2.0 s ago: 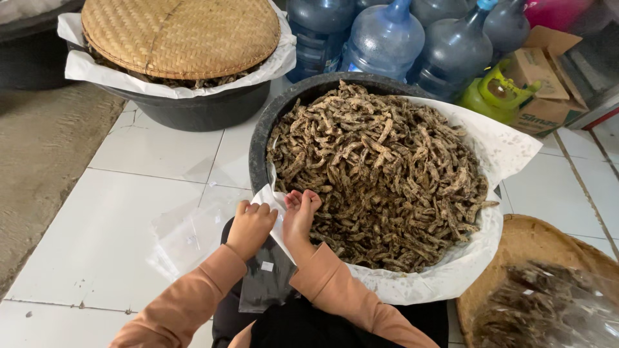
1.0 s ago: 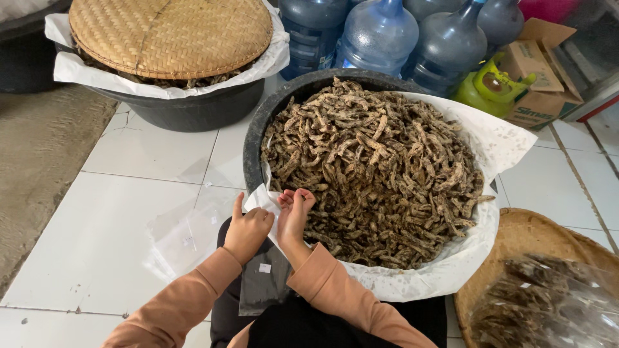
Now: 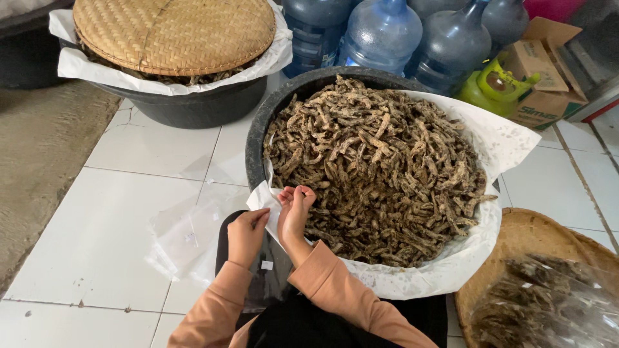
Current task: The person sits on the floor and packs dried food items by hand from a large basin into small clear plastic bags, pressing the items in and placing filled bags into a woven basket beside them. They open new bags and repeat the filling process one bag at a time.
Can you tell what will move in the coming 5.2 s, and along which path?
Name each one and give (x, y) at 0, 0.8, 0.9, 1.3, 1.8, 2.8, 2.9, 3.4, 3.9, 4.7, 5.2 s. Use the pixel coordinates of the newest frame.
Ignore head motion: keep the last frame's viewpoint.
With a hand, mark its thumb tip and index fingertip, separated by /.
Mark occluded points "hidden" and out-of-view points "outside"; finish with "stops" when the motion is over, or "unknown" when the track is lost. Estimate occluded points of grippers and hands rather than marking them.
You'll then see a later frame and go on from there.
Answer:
clear plastic bag with white label: (265, 273) (259, 272) (259, 268) (260, 263) (255, 260) (257, 251) (256, 250) (259, 256) (253, 253) (256, 250) (254, 243)
left hand: (267, 218)/(266, 213) (266, 219)/(264, 219) (264, 218)/(263, 218) (262, 218)/(264, 216) (269, 208)/(272, 204) (268, 199)/(268, 203) (271, 199)/(269, 197) (251, 204)/(247, 202) (251, 206)/(251, 206) (251, 202)/(248, 203) (246, 195)/(244, 186)
right hand: (301, 189)/(300, 188) (297, 191)/(297, 191) (296, 189)/(296, 189) (295, 185)/(296, 186) (303, 186)/(303, 187) (302, 182)/(302, 183) (301, 182)/(301, 182) (295, 183)/(293, 183) (281, 181)/(277, 180) (284, 176)/(280, 178) (284, 172)/(280, 173)

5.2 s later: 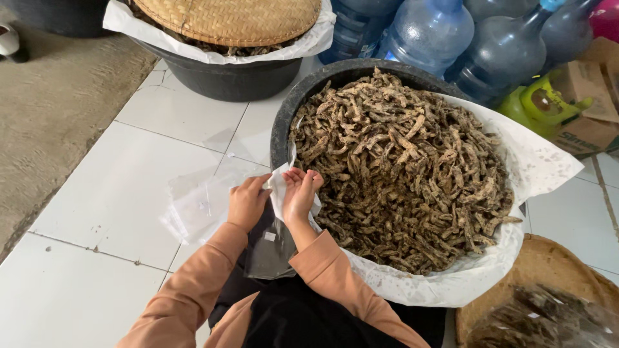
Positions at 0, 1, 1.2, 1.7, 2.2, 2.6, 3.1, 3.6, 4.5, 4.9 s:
clear plastic bag with white label: (271, 242) (279, 236) (280, 235) (280, 235) (285, 234) (283, 235) (283, 244) (387, 176) (459, 130) (360, 151)
left hand: (270, 191)/(269, 181) (278, 190)/(281, 188) (277, 191)/(281, 187) (277, 189)/(282, 187) (284, 187)/(287, 185) (286, 189)/(280, 183) (282, 207)/(282, 205) (353, 151)/(367, 162) (424, 192)/(445, 178) (354, 164)/(344, 130)
right hand: (312, 172)/(307, 171) (313, 170)/(310, 171) (313, 170)/(310, 171) (312, 170)/(310, 170) (316, 171)/(314, 170) (314, 172)/(312, 172) (319, 176)/(313, 177) (454, 204)/(456, 194) (452, 173)/(475, 147) (362, 188)/(360, 160)

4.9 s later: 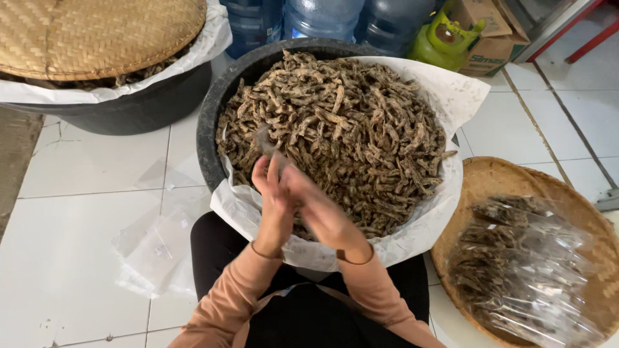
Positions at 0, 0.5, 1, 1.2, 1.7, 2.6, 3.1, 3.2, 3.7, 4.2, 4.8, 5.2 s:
clear plastic bag with white label: (285, 174) (300, 183) (295, 166) (311, 161) (334, 165) (329, 160) (326, 161) (328, 159) (313, 157) (320, 157) (314, 150) (320, 161)
large handful of dried food strips: hidden hidden hidden hidden (393, 157) (375, 94) (350, 106) (352, 105) (331, 138) (322, 157) (300, 151) (309, 158)
left hand: (282, 194)/(265, 154) (300, 183)/(276, 140) (252, 129)/(268, 137) (261, 152)/(274, 152) (292, 155)/(310, 159) (285, 168)/(309, 164) (281, 163)/(311, 169) (282, 165)/(307, 166) (276, 161)/(304, 154) (278, 158)/(306, 156) (265, 143)/(290, 134) (284, 149)/(299, 143)
right hand: (301, 209)/(288, 186) (281, 195)/(281, 165) (328, 210)/(309, 194) (376, 178)/(401, 151) (374, 169)/(381, 144) (363, 122)/(382, 112) (346, 130)/(359, 117) (349, 126)/(363, 116) (345, 157)/(348, 143) (349, 155)/(352, 139) (345, 168)/(336, 154) (341, 173)/(342, 169)

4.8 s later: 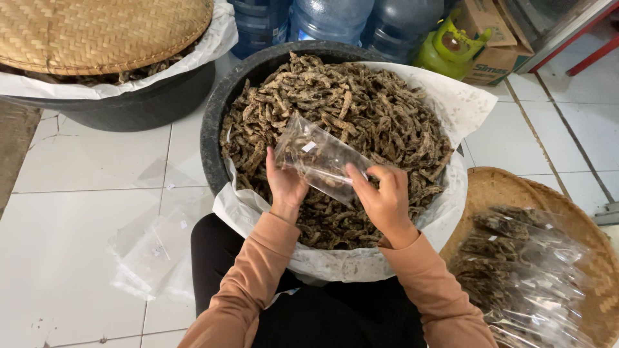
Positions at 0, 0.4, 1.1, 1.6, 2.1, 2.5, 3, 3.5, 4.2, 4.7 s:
clear plastic bag with white label: (322, 159) (328, 171) (332, 166) (311, 165) (319, 172) (320, 172) (330, 172) (328, 166) (329, 172) (329, 173)
large handful of dried food strips: (308, 159) (316, 168) (322, 166) (299, 165) (307, 170) (307, 172) hidden hidden hidden hidden
small bunch of dried food strips: hidden hidden hidden hidden (383, 162) (376, 184) (336, 172) hidden hidden hidden
left hand: (269, 148)/(295, 140) (289, 155)/(305, 150) (296, 155)/(314, 151) (278, 163)/(291, 154) (288, 169)/(301, 162) (288, 168)/(303, 157) (291, 160)/(310, 151) (294, 167)/(312, 157) (298, 169)/(315, 162) (292, 173)/(310, 166)
right hand: (358, 180)/(349, 165) (352, 186)/(354, 182) (348, 197)/(344, 179) (371, 172)/(392, 146) (369, 176)/(381, 153) (375, 191)/(383, 178) (363, 199)/(358, 191) (365, 177)/(368, 163) (357, 185)/(359, 171) (350, 201)/(350, 179)

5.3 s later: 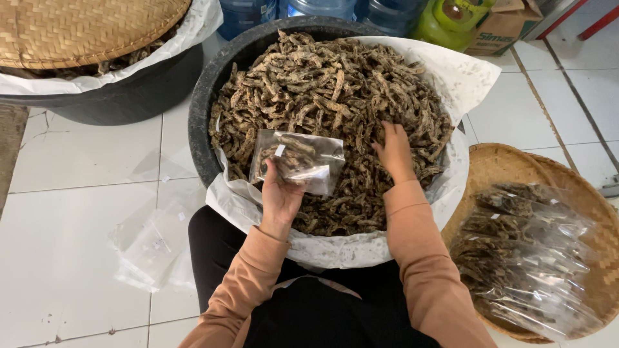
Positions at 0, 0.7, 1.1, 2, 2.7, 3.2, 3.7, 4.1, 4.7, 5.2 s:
clear plastic bag with white label: (298, 161) (303, 156) (297, 153) (290, 152) (375, 161) (572, 212) (526, 244) (531, 231) hidden hidden
clear plastic bag with white label: hidden hidden hidden hidden hidden hidden hidden hidden (123, 229) (261, 191)
small bunch of dried food strips: (385, 133) (344, 162) (311, 154) hidden hidden hidden hidden hidden hidden hidden
left hand: (266, 159)/(286, 149) (271, 156)/(295, 148) (278, 153)/(298, 149) (269, 155)/(285, 146) (363, 161)/(382, 162) (500, 206)/(499, 198) (113, 187)/(76, 197) (162, 245)/(149, 237) (90, 233)/(89, 222) (237, 208)/(238, 214)
right hand: (381, 141)/(386, 123) (340, 169)/(357, 159) (323, 171)/(326, 151) (375, 166)/(377, 157) (400, 194)/(406, 188) (576, 246)/(613, 212) (511, 236)/(508, 210) (511, 225)/(528, 208) (408, 180)/(411, 157) (311, 131)/(324, 96)

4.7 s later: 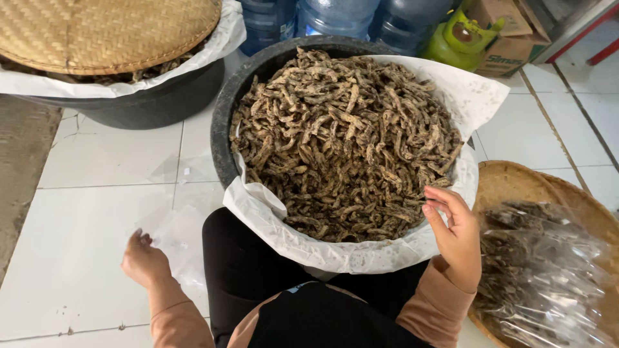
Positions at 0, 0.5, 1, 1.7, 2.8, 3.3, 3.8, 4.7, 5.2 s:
clear plastic bag with white label: (172, 237) (301, 209) (279, 264) (257, 269) (260, 267) (261, 264) stops
left hand: (147, 240)/(146, 230) (281, 223)/(280, 228) (267, 223)/(263, 216) (258, 215)/(259, 217) (258, 213)/(264, 203) (258, 216)/(264, 207) (257, 214)/(261, 206) (256, 214)/(261, 205) (256, 213)/(257, 209)
right hand: (426, 206)/(428, 187) (360, 170)/(369, 144) (304, 192)/(301, 189) (300, 178)/(296, 176) (299, 179)/(297, 180) (297, 178)/(295, 179) (295, 178)/(293, 178) stops

